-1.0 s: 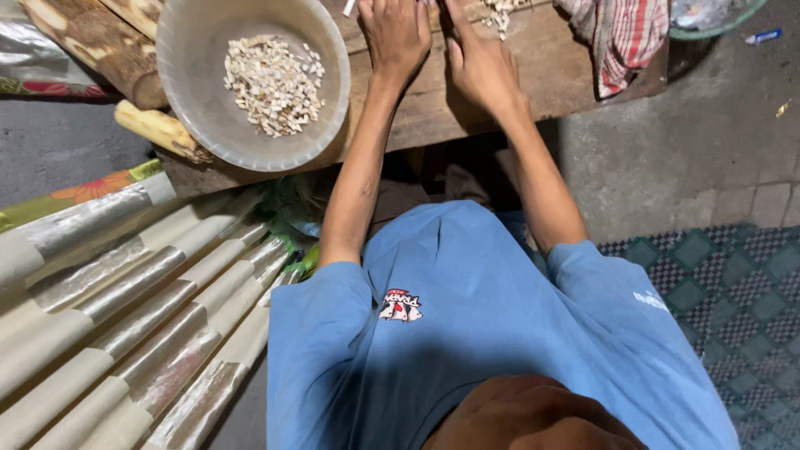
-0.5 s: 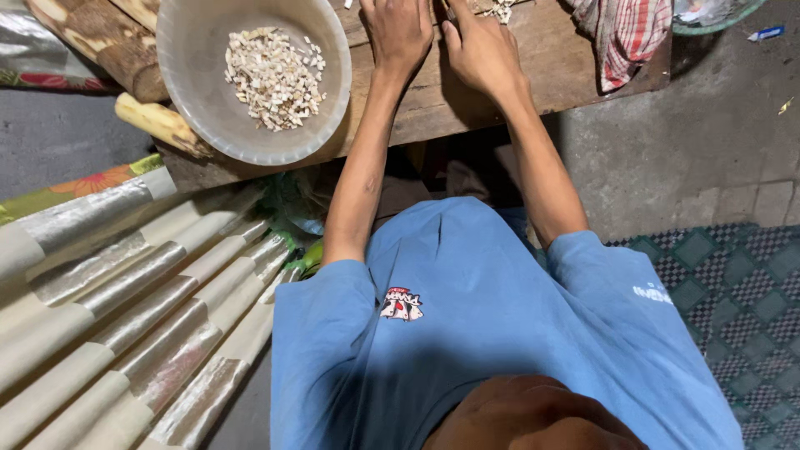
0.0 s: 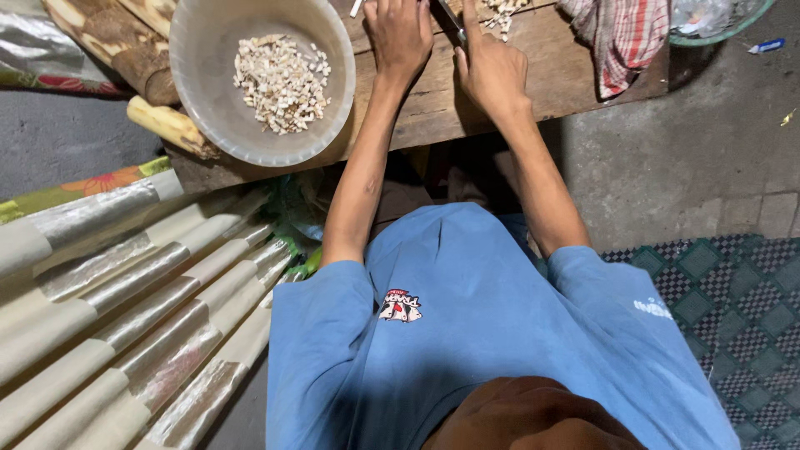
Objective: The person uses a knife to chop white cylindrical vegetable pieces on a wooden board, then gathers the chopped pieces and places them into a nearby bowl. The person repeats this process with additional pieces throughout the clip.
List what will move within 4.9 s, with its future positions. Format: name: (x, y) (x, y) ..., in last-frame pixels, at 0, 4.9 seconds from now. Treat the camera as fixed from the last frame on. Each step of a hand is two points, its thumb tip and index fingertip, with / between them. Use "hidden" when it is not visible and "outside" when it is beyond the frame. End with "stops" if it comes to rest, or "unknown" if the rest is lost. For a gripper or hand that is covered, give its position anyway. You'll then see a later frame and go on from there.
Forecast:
knife with wooden handle: (451, 25) (434, 14)
right hand: (458, 49)/outside (436, 43)/(448, 2)

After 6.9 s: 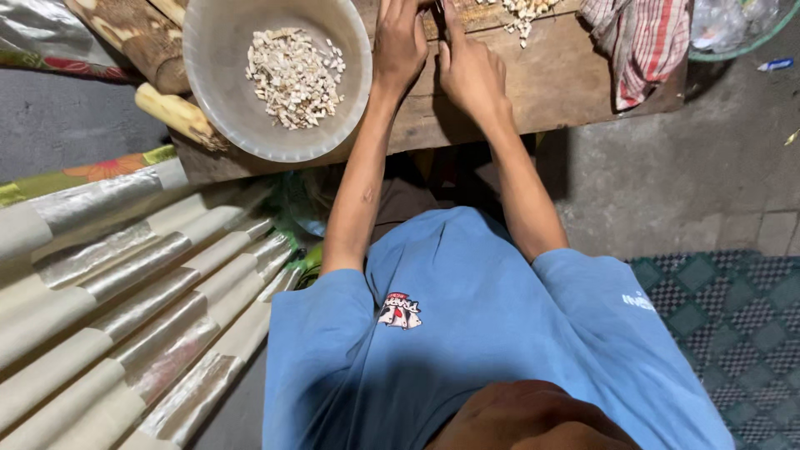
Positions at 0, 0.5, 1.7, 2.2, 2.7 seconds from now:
right hand: (443, 27)/outside (442, 31)/(444, 11) (438, 34)/outside (433, 32)/(438, 11) (437, 44)/outside

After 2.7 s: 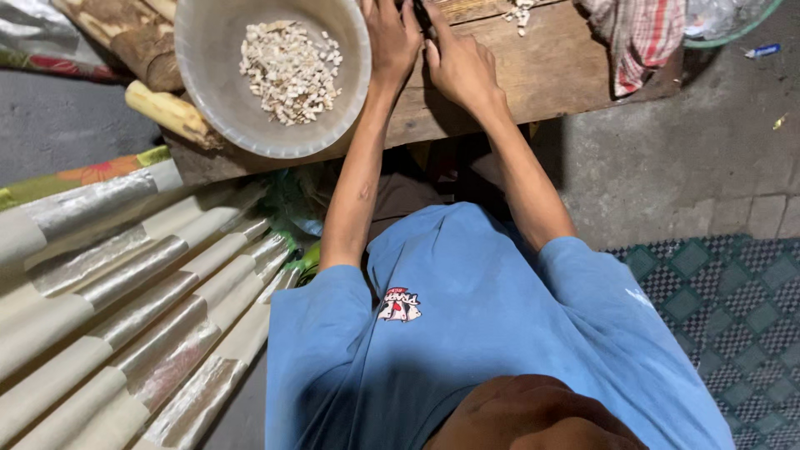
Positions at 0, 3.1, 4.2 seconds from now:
knife with wooden handle: (425, 19) (528, 11) (515, 14)
pile of chopped white vegetable pieces: (520, 13) (516, 18) (490, 20)
left hand: (412, 5)/outside outside outside
right hand: (432, 49)/(432, 3) (531, 55)/outside (501, 55)/(532, 7)

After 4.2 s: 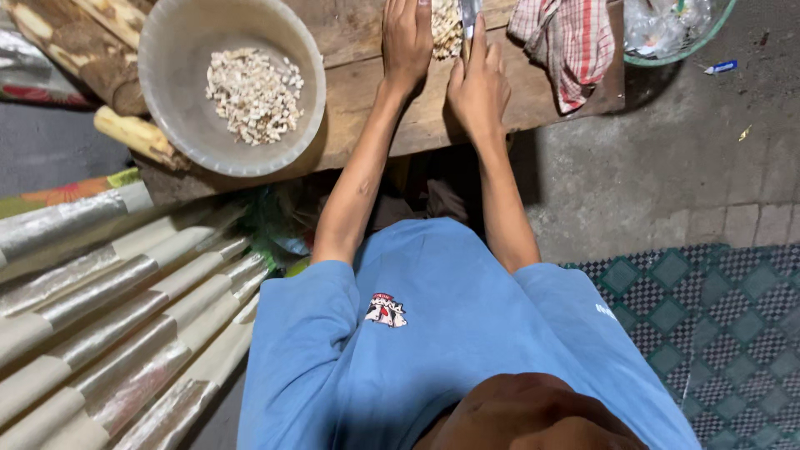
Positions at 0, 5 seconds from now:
knife with wooden handle: (470, 22) (399, 75)
peeled pale yellow root: (139, 136) (330, 55)
pile of chopped white vegetable pieces: (446, 27) (451, 45)
left hand: (421, 0)/outside (284, 41)/(292, 55)
right hand: (461, 61)/(484, 15) (400, 89)/(397, 64)

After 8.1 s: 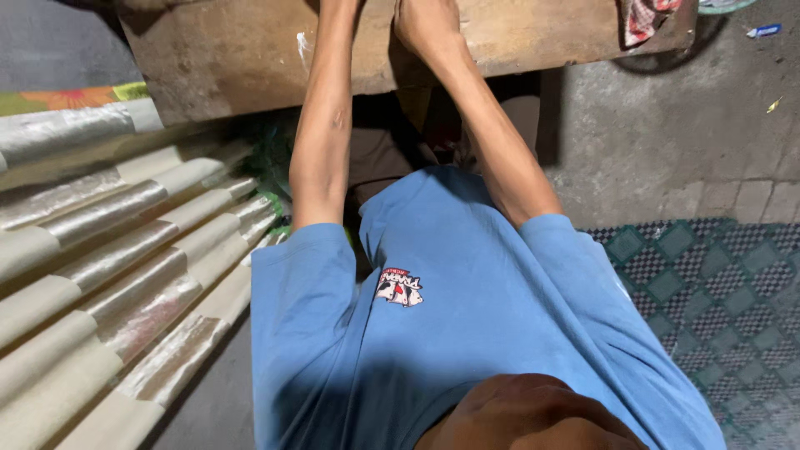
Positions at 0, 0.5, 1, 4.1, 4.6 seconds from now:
knife with wooden handle: hidden hidden (463, 3) (483, 1) (483, 1)

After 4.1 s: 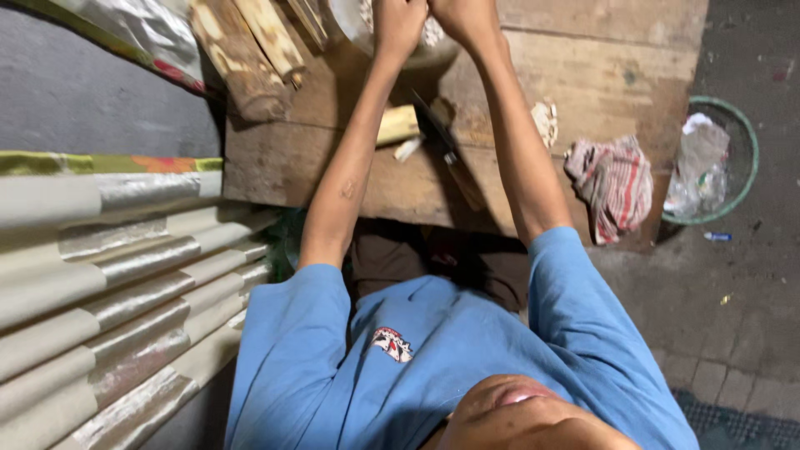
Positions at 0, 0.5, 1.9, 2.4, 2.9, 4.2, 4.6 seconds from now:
pile of chopped white vegetable pieces: (544, 124) (544, 124) (544, 124) (544, 124) (525, 118) hidden hidden
left hand: outside (438, 25)/outside (495, 75)/(500, 55) (420, 33)/(417, 33) (493, 128)/(514, 84) unknown
right hand: (429, 3)/outside (447, 29)/outside (515, 81)/(512, 66) unknown

